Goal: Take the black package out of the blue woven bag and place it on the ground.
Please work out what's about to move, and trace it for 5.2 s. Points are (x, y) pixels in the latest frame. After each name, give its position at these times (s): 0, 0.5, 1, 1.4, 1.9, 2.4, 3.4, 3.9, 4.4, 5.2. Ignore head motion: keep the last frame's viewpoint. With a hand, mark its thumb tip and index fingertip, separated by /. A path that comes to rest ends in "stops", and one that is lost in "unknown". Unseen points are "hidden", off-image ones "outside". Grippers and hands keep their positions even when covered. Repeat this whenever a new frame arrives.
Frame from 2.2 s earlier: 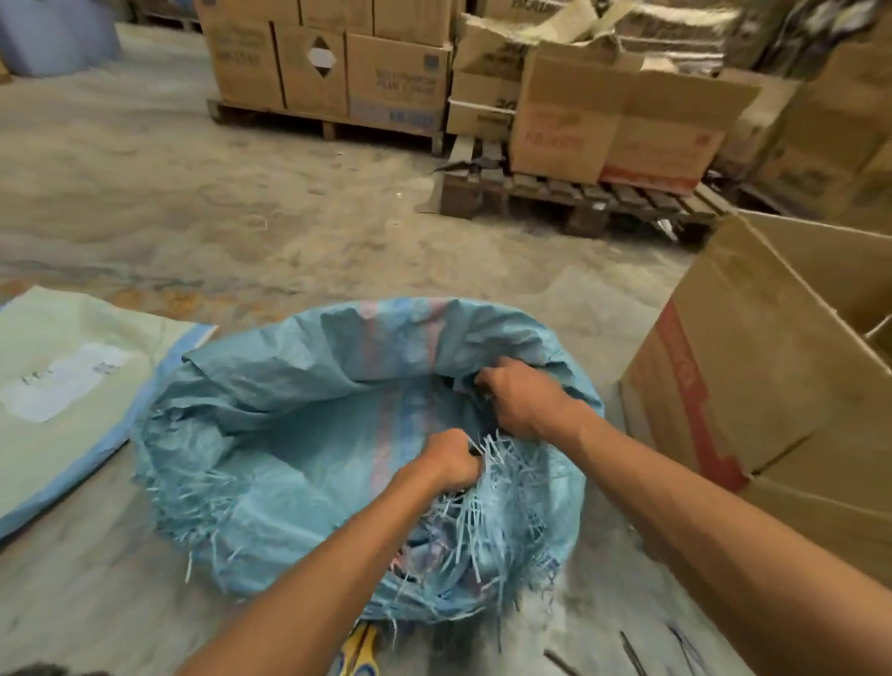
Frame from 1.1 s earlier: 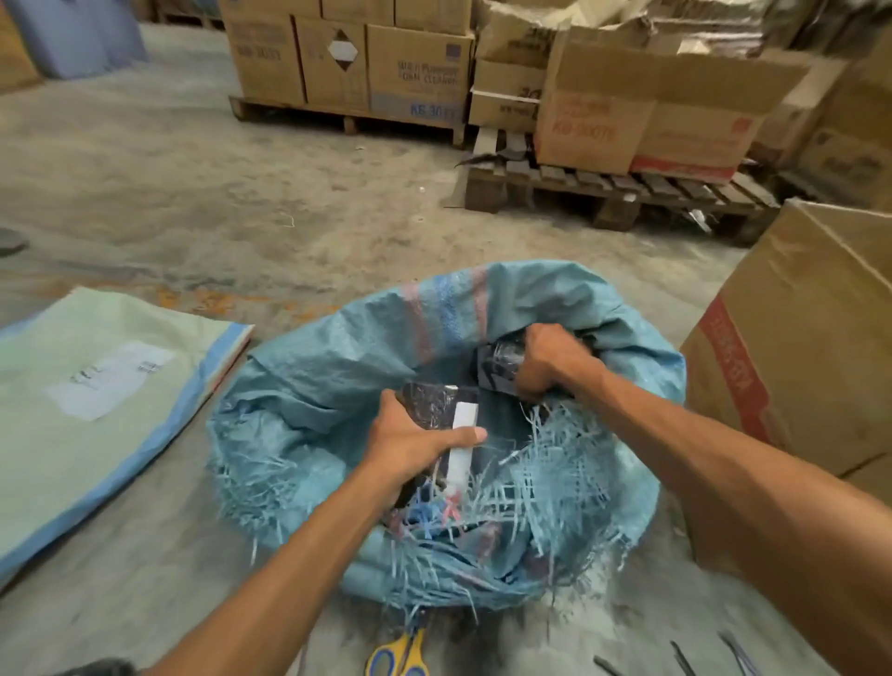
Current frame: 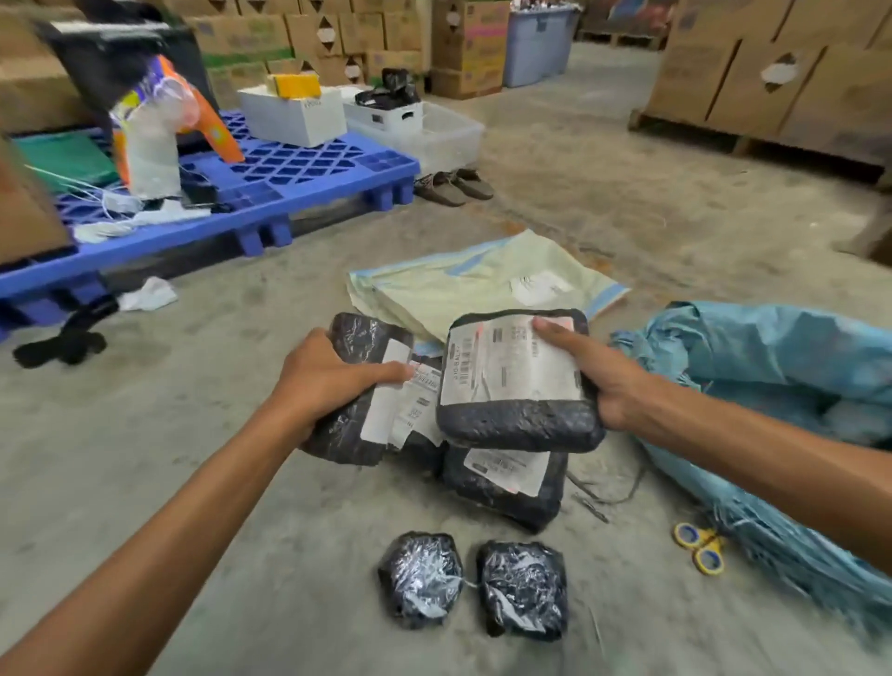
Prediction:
black cylindrical package with narrow label: (357, 389) (353, 531) (354, 551) hidden hidden hidden hidden hidden hidden hidden
black rectangular package with white label: (519, 381) (512, 426) (509, 436) stops
small black roll package wrapped in white label: hidden hidden hidden (854, 422) (854, 422) (845, 422) (826, 421) hidden hidden (876, 304)
black rectangular package with white label: hidden hidden hidden (890, 458) (890, 458) outside outside (841, 413) outside outside
blue woven bag: (780, 425) (780, 425) (780, 425) (780, 425) (780, 425) (780, 425) (780, 425) (771, 422) (762, 419) (758, 430)
left hand: (413, 367)/(366, 353) (386, 508)/(339, 498) (391, 519)/(330, 503) (583, 377)/(565, 365) (840, 443)/(829, 445) (879, 447)/(851, 430) (858, 441)/(828, 419) unknown
right hand: (528, 328)/(521, 345) (531, 388)/(530, 409) (540, 395)/(558, 427) (661, 380)/(656, 392) outside/(889, 482) outside outside outside outside outside

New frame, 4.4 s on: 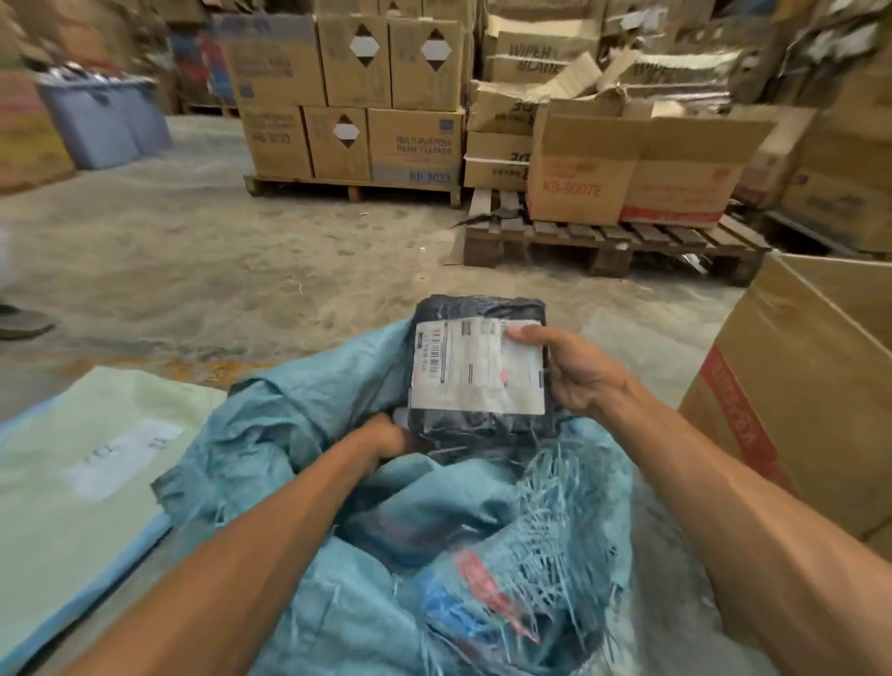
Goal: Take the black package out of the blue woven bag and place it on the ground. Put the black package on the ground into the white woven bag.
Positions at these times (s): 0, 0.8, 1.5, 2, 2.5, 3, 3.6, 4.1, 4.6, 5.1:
small black roll package wrapped in white label: hidden (387, 398) hidden hidden hidden outside hidden hidden hidden hidden
black rectangular package with white label: (478, 374) (481, 247) outside outside outside outside outside stops
white woven bag with blue stripes: (84, 481) (84, 481) (84, 481) (84, 481) (84, 481) (84, 481) (84, 481) outside outside outside
blue woven bag: (411, 516) (402, 552) stops
left hand: (447, 446)/(417, 431) (409, 420)/(398, 387) unknown
right hand: (501, 340)/(485, 338) (521, 179)/(521, 195) outside outside outside outside outside outside outside (81, 334)/(141, 324)

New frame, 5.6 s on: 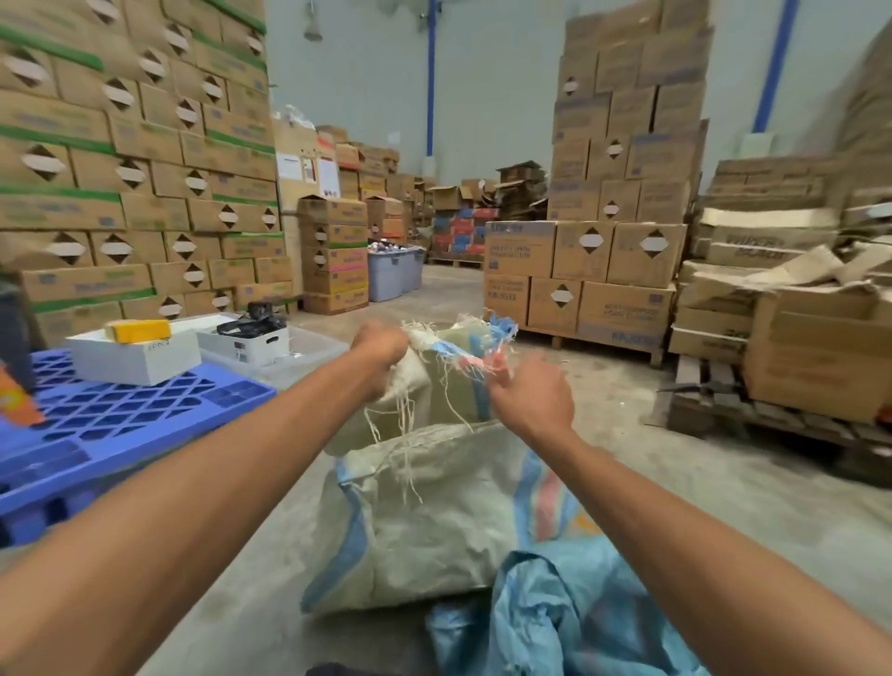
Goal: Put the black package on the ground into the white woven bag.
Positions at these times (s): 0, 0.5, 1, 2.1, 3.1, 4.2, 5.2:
white woven bag with blue stripes: (439, 481) (361, 459) (349, 434) (355, 296) (288, 549) (331, 556) (361, 547)
left hand: (402, 345)/(403, 347) (344, 278)/(359, 275) (322, 245)/(322, 315) (228, 164)/(230, 138) (254, 413)/(280, 417) (302, 409)/(326, 436) (289, 475)/(253, 418)
right hand: (494, 371)/(518, 386) (301, 378)/(355, 344) (434, 288)/(431, 305) (413, 113)/(418, 80) (268, 559)/(309, 524) (378, 433)/(367, 442) (405, 388)/(424, 401)

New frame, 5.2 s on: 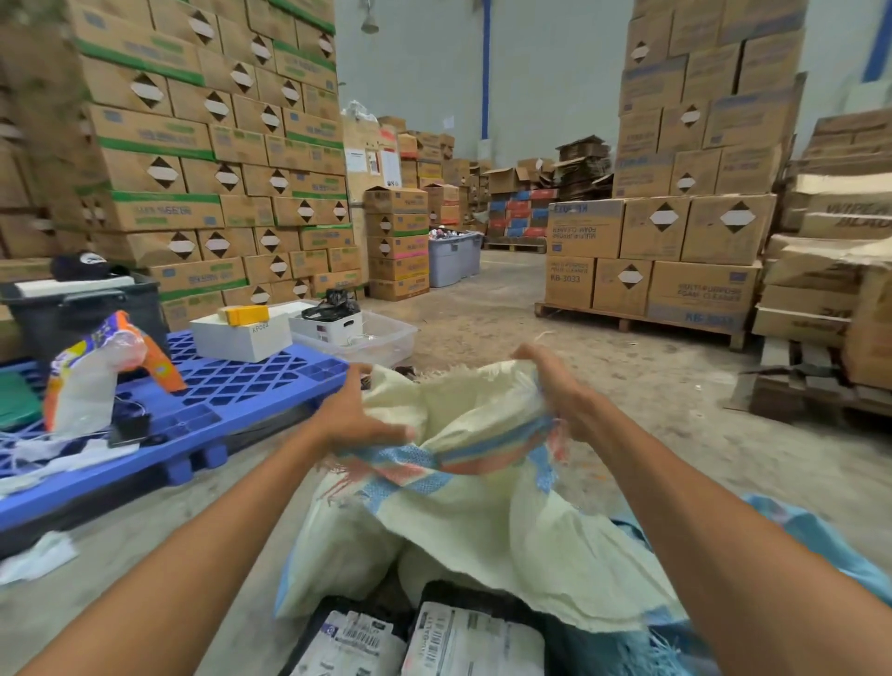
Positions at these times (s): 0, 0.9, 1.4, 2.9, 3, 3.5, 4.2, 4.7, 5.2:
white woven bag with blue stripes: (460, 495) (449, 527) (450, 528) (434, 529) (434, 525) (421, 532) (437, 490) (430, 355) (400, 550)
left hand: (414, 423)/(377, 379) (395, 466)/(366, 406) (376, 444)/(364, 448) (373, 370)/(372, 388) (373, 362)/(379, 380) (382, 384)/(355, 348) (386, 348)/(379, 341) (325, 191)/(350, 177) (305, 422)/(284, 441)
right hand: (508, 353)/(518, 367) (518, 401)/(509, 404) (569, 390)/(567, 396) (466, 431)/(490, 416) (436, 468)/(468, 441) (473, 420)/(470, 433) (499, 396)/(492, 357) (512, 286)/(558, 214) (493, 430)/(488, 445)

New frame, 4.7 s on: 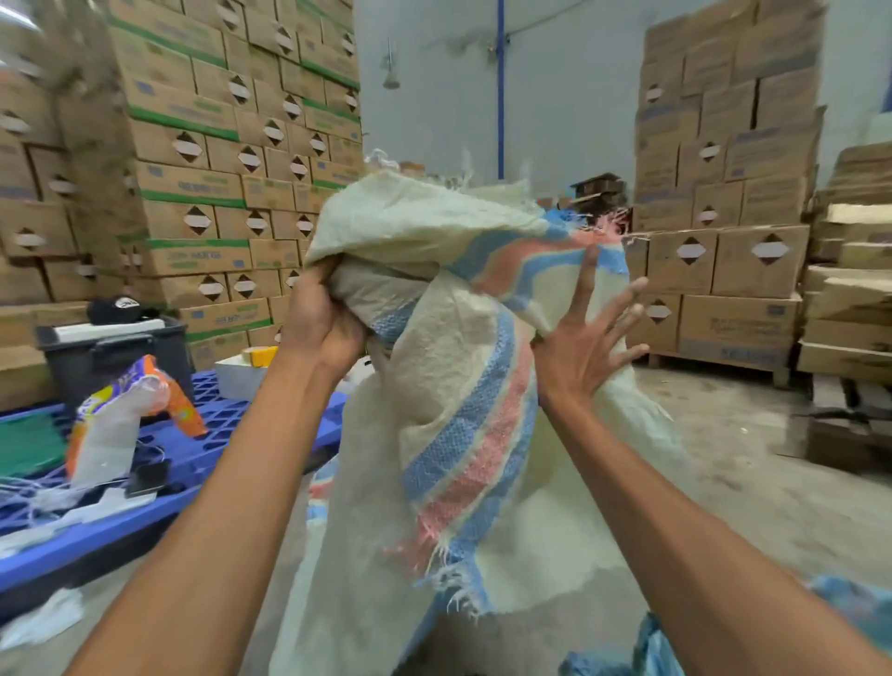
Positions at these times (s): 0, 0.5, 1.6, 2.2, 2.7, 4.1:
white woven bag with blue stripes: (460, 411) (427, 636) (444, 550) (407, 597) (394, 494) (410, 576)
left hand: (350, 241)/(377, 226) (323, 481)/(300, 500) (465, 406)/(471, 429) (450, 472)/(450, 441) (369, 308)/(379, 315) (336, 515)/(319, 431)
right hand: (545, 332)/(596, 256) (531, 495)/(524, 509) (499, 453)/(566, 402) (491, 428)/(478, 451) (395, 406)/(425, 371) (525, 474)/(520, 475)

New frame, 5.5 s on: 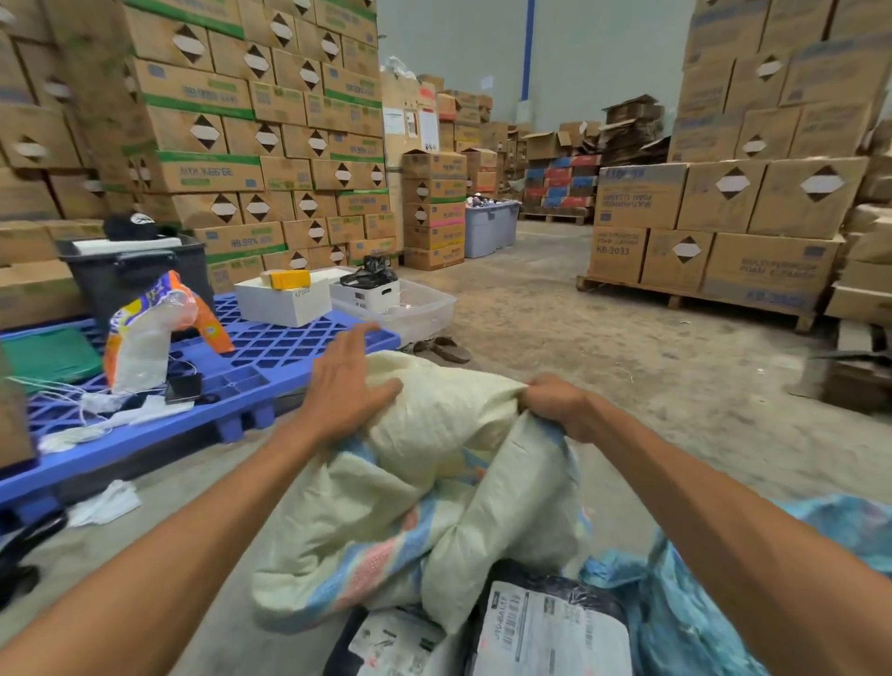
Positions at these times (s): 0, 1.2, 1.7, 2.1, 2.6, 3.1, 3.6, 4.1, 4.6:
white woven bag with blue stripes: (425, 488) (434, 393) (418, 503) (425, 494) (424, 484) (424, 493) (411, 486) (414, 505) (426, 475)
left hand: (404, 381)/(380, 327) (404, 301)/(419, 289) (374, 430)/(352, 433) (445, 461)/(429, 371) (417, 352)/(410, 368) (371, 352)/(345, 386) (395, 368)/(395, 377) (392, 397)/(334, 416) (327, 403)/(258, 353)
right hand: (526, 410)/(514, 417) (521, 363)/(574, 299) (521, 435)/(511, 454) (497, 382)/(492, 394) (486, 441)/(522, 392) (541, 413)/(555, 403) (517, 433)/(536, 407) (531, 422)/(523, 451) (590, 418)/(600, 410)

